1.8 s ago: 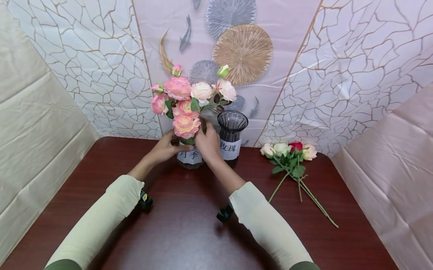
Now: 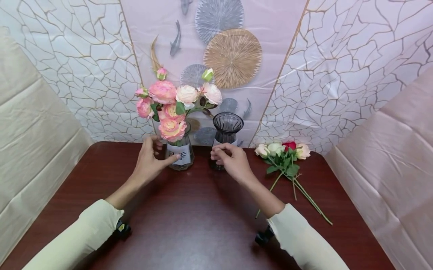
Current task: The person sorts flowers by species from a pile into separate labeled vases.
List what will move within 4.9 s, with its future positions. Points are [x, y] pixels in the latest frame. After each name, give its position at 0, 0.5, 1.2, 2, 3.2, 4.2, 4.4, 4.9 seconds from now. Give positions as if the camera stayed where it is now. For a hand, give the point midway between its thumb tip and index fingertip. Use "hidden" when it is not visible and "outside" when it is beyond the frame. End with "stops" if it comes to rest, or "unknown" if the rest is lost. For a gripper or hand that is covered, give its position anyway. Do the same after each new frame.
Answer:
left hand: [175, 148] [192, 155] [214, 159] [225, 152] [228, 149] stops
right hand: [217, 149] [234, 152] [248, 154] [255, 155] [271, 164] [283, 176] [292, 174] [299, 163]

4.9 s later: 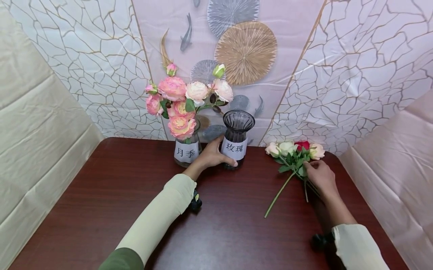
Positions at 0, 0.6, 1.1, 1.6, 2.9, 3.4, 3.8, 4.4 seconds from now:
red rose: [304, 160] [309, 154] [309, 148] [310, 144] [313, 119] [301, 115] [285, 115] [266, 115]
right hand: [311, 163] [309, 155] [307, 148] [303, 144] [308, 117] [295, 114] [281, 114] [264, 119]

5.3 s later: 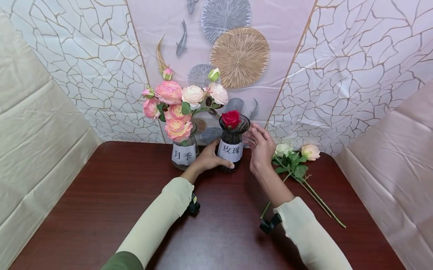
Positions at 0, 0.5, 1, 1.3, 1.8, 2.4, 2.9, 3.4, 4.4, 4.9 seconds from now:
right hand: [256, 125] [260, 130] [269, 133] [272, 136] [278, 142] [288, 147] [297, 148] [304, 155] [288, 178] [285, 179]

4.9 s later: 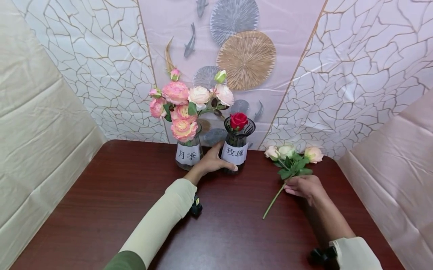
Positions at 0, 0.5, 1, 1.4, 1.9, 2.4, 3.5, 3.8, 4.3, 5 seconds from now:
long-stemmed peach rose: [292, 175] [291, 174] [287, 172] [290, 168] [294, 162] [303, 156] [313, 141] [314, 137] [315, 129] [314, 118]
right hand: [288, 181] [296, 174] [287, 173] [286, 170] [289, 161] [296, 155] [311, 139] [312, 135] [307, 127] [301, 117]

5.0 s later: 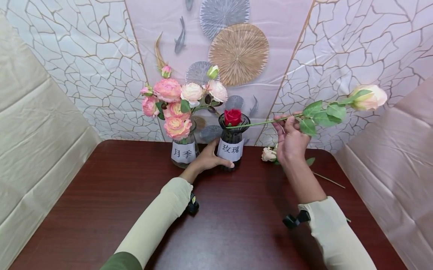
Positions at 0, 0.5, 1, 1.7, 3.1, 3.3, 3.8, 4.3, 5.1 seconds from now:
long-stemmed peach rose: [306, 113] [307, 111] [308, 112] [307, 113] [281, 115] [275, 115] [267, 108] [256, 108] [256, 108]
right hand: [295, 112] [296, 110] [297, 110] [297, 109] [259, 118] [253, 120] [253, 124] [254, 118] [256, 123]

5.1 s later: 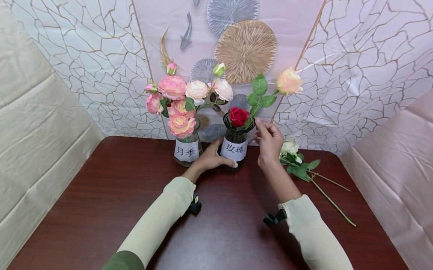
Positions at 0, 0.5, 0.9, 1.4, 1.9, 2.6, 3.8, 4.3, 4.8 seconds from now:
small pale pink rose: [299, 167] [299, 167] [299, 167] [299, 167] [299, 167] [299, 167] [297, 167] [296, 168] [297, 158]
right hand: [261, 123] [268, 132] [269, 138] [275, 144] [286, 147] [304, 149] [296, 166] [296, 166] [297, 154]

